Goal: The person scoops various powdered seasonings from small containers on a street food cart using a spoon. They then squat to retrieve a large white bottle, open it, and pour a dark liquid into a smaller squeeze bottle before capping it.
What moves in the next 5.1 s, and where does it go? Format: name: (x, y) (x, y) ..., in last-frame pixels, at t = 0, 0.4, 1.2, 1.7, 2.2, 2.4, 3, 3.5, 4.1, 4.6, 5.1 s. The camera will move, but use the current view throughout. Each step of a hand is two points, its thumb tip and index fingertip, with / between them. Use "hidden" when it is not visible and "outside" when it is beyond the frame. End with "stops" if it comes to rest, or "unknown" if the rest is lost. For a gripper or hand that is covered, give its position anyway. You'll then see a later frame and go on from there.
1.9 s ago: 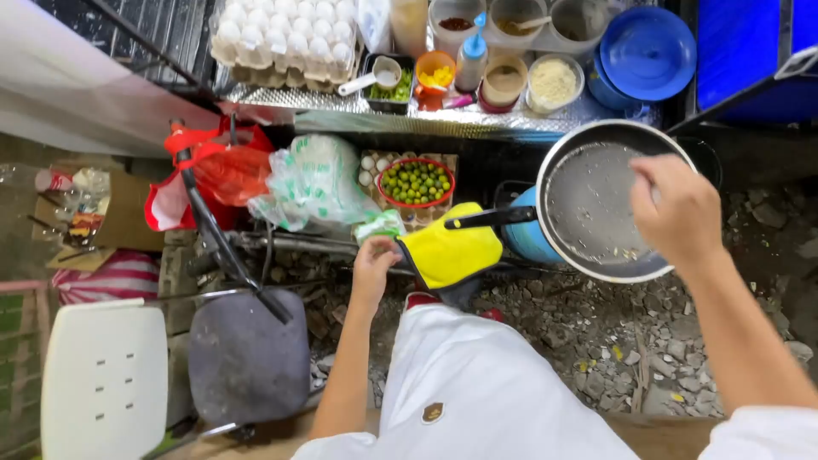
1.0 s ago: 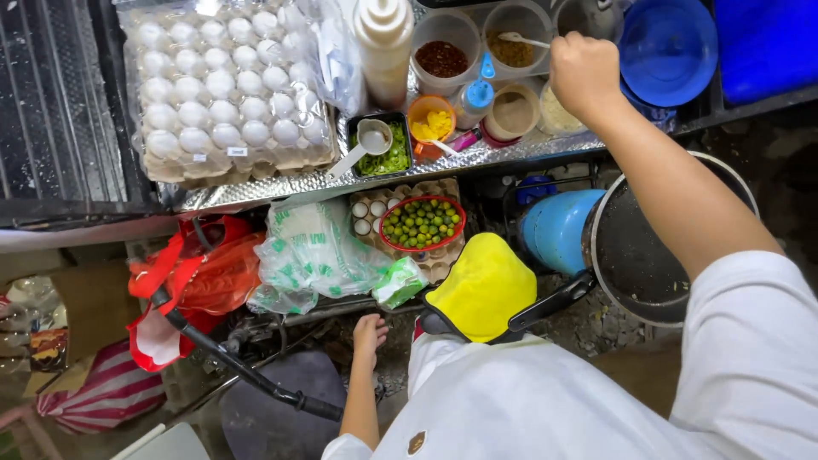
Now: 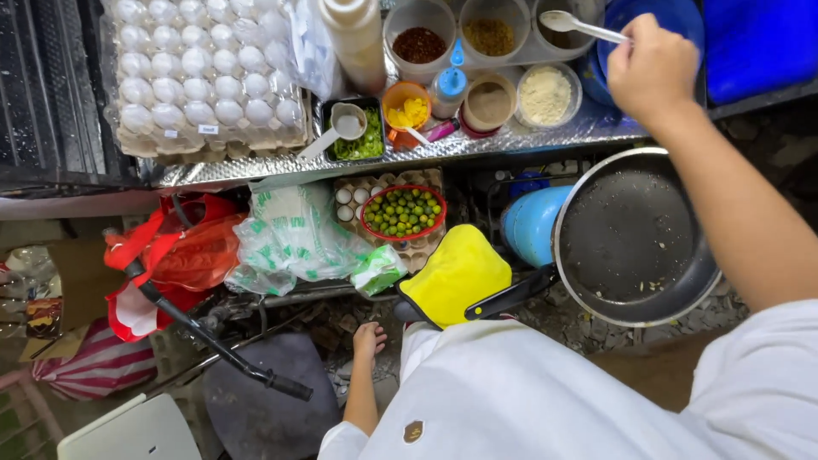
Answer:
white plastic spoon: (582, 27) (585, 88) (584, 84) (580, 87) (599, 66) (605, 47) (581, 20) (573, 25) (576, 36) (582, 17) (569, 34)
left hand: (374, 323)/(380, 323) (382, 296)/(387, 295) (415, 238)/(415, 240) (437, 262)/(437, 265) (437, 247)/(437, 250) (437, 262)/(438, 267) (439, 265)/(437, 267) (454, 227)/(455, 227) (541, 80)/(533, 85) (529, 54)/(519, 57) (513, 53)/(508, 55)
right hand: (626, 44)/(628, 40) (606, 100)/(616, 101) (610, 103)/(604, 112) (607, 101)/(604, 112) (614, 78)/(623, 98) (643, 48)/(628, 52) (566, 25)/(598, 27) (587, 24)/(590, 40) (592, 30)/(572, 40) (594, 34)/(583, 32) (556, 39)/(580, 32)

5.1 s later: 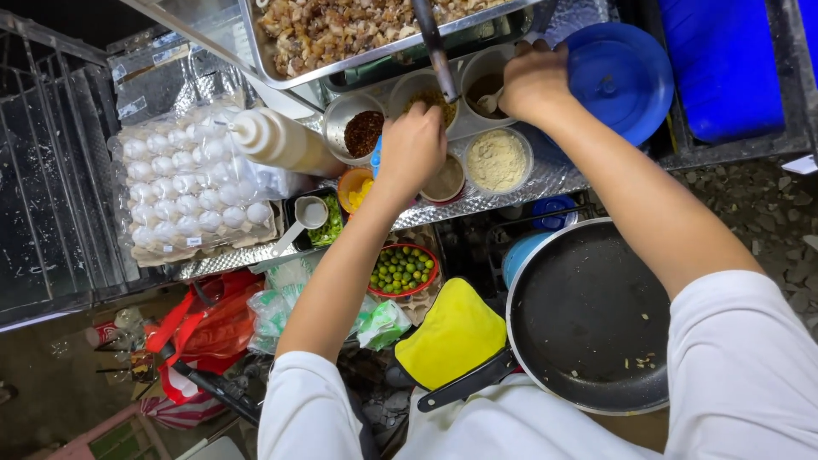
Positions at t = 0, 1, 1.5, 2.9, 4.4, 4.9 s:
white plastic spoon: (492, 100) (508, 83) (506, 96) (500, 97) (510, 97) (507, 98)
left hand: (436, 129)/(432, 131) (461, 101)/(464, 108) (468, 103)/(469, 111) (469, 76)/(462, 89) (479, 90)/(486, 98) (475, 91)/(477, 101)
right hand: (495, 96)/(523, 81) (526, 86)/(533, 83) (513, 83)/(516, 62) (520, 84)/(517, 74) (546, 73)/(549, 87) (522, 92)/(522, 90)

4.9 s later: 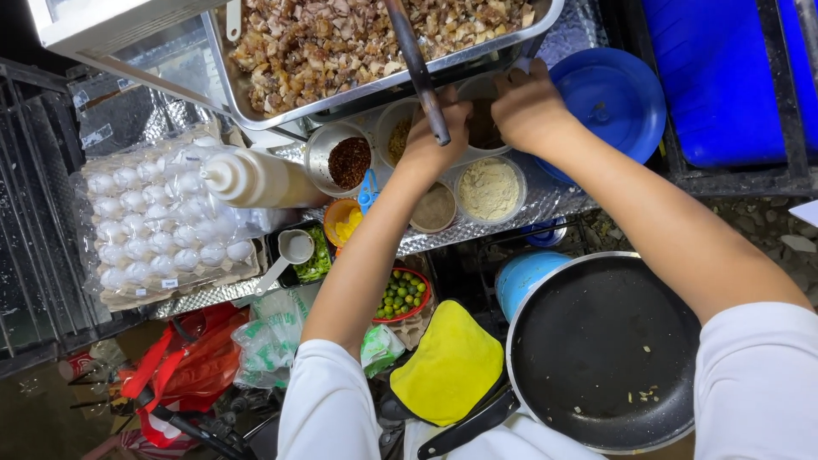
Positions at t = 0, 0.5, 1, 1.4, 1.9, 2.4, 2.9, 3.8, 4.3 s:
white plastic spoon: (494, 127) (491, 129) (495, 120) (493, 123) (490, 126) (489, 126) (509, 112) (528, 112) (526, 112)
left hand: (461, 120)/(464, 129) (460, 116)/(461, 124) (477, 90)/(478, 93) (467, 94)/(471, 108) (473, 127)/(461, 132) (481, 129)/(456, 130) (456, 125)/(453, 133) (468, 115)/(466, 118) (469, 125)/(461, 116)
right hand: (509, 118)/(508, 115) (524, 114)/(528, 127) (517, 113)/(526, 124) (497, 113)/(494, 95) (513, 105)/(524, 117) (511, 109)/(520, 111) (547, 119)/(542, 122) (566, 131)/(558, 123) (568, 145)/(552, 135)

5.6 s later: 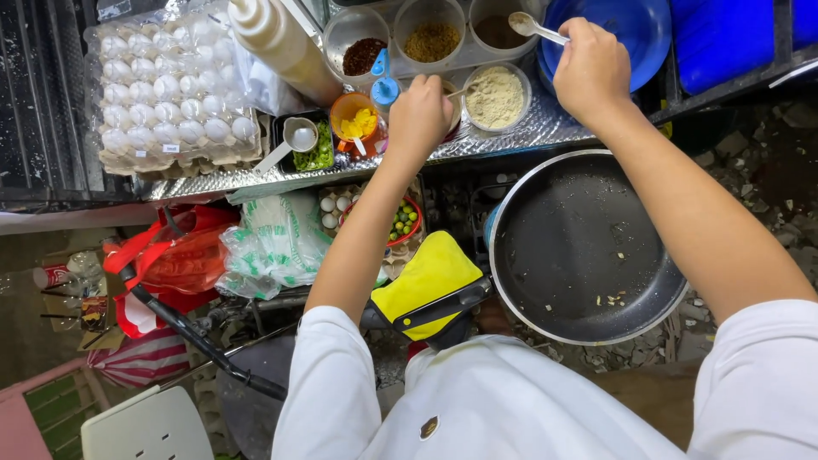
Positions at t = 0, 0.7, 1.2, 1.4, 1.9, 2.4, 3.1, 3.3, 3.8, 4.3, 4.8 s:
white plastic spoon: (538, 29) (537, 48) (538, 40) (538, 41) (533, 35) (520, 65) (506, 82) (505, 84) (508, 70) (498, 81) (492, 98)
left hand: (439, 97)/(437, 101) (446, 71)/(456, 79) (451, 80)/(461, 87) (445, 86)/(454, 92) (457, 69)/(457, 81) (460, 68)/(455, 79) (449, 84)/(447, 89) (454, 90)/(451, 95) (462, 105)/(459, 111) (453, 114)/(464, 114) (432, 97)/(433, 105)
right hand: (571, 42)/(562, 33) (574, 63)/(561, 50) (574, 51)/(561, 38) (574, 51)/(561, 39) (569, 48)/(557, 36) (562, 73)/(547, 63) (548, 91)/(538, 97) (546, 91)/(538, 97) (539, 85)/(535, 90) (538, 93)/(528, 99) (531, 106)/(524, 113)

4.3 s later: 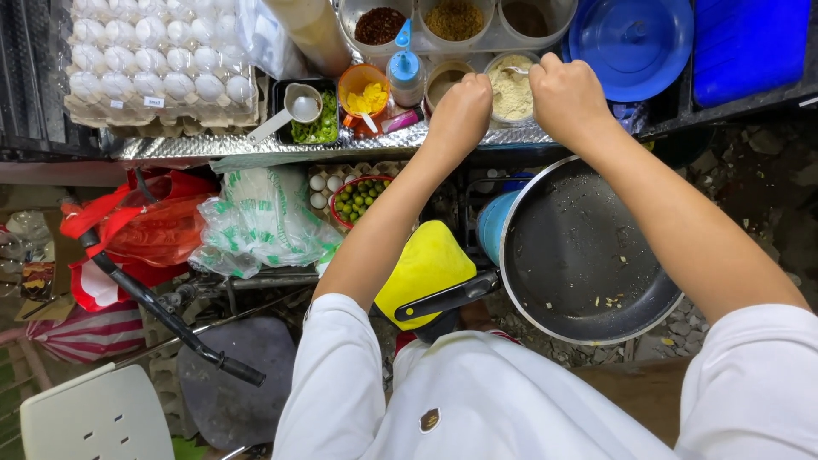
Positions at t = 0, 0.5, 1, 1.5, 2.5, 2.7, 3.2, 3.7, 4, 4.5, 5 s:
white plastic spoon: (519, 70) (511, 87) (516, 82) (527, 86) (536, 88) (536, 84) (538, 65) (487, 37) (461, 23) (454, 18) (454, 25)
tiny seasoning scoop: hidden (466, 77) (442, 88) (448, 79) hidden hidden (444, 78) stops
left hand: (468, 99)/(479, 101) (450, 79)/(450, 88) (430, 94)/(427, 102) (429, 96)/(434, 96) (447, 72)/(449, 84) (446, 84)/(452, 88) (355, 248)/(359, 241) (271, 314)/(260, 306) (220, 322)/(179, 324) (226, 326)/(180, 333) (230, 327)/(181, 333)
right hand: (557, 88)/(547, 93) (551, 100)/(542, 107) (551, 99)/(544, 103) (562, 104)/(558, 110) (567, 105)/(564, 108) (574, 99)/(562, 91) (575, 88)/(567, 81) (503, 36)/(503, 34) (488, 38)/(493, 48) (484, 30)/(487, 40) (484, 40)/(484, 48)

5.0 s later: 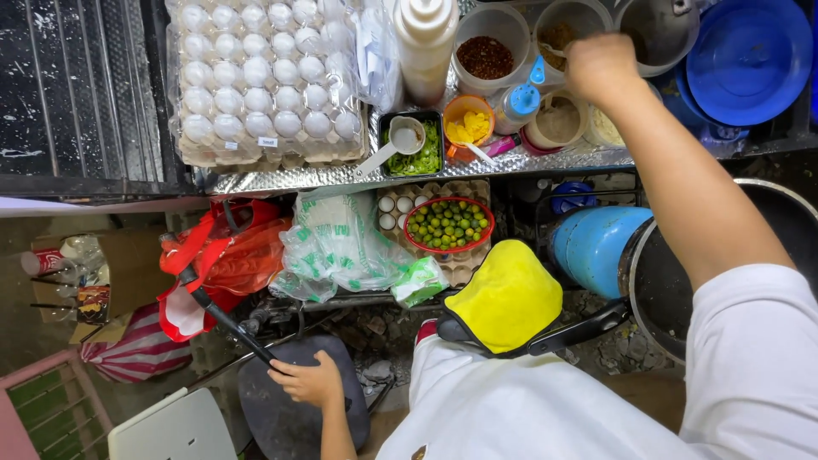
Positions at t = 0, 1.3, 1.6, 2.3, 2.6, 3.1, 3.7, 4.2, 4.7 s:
left hand: (313, 355)/(269, 364) (321, 355)/(273, 361) (370, 353)/(351, 349) (763, 363)/(772, 345) outside (636, 361)/(621, 350) (548, 326)/(534, 331) (509, 308)/(504, 310) (614, 252)/(604, 241)
right hand: (586, 66)/(583, 73) outside outside (765, 360)/(769, 329) (770, 325)/(773, 309) (681, 288)/(675, 286) (593, 207)/(589, 209) (532, 189)/(528, 185) (537, 192)/(534, 191)

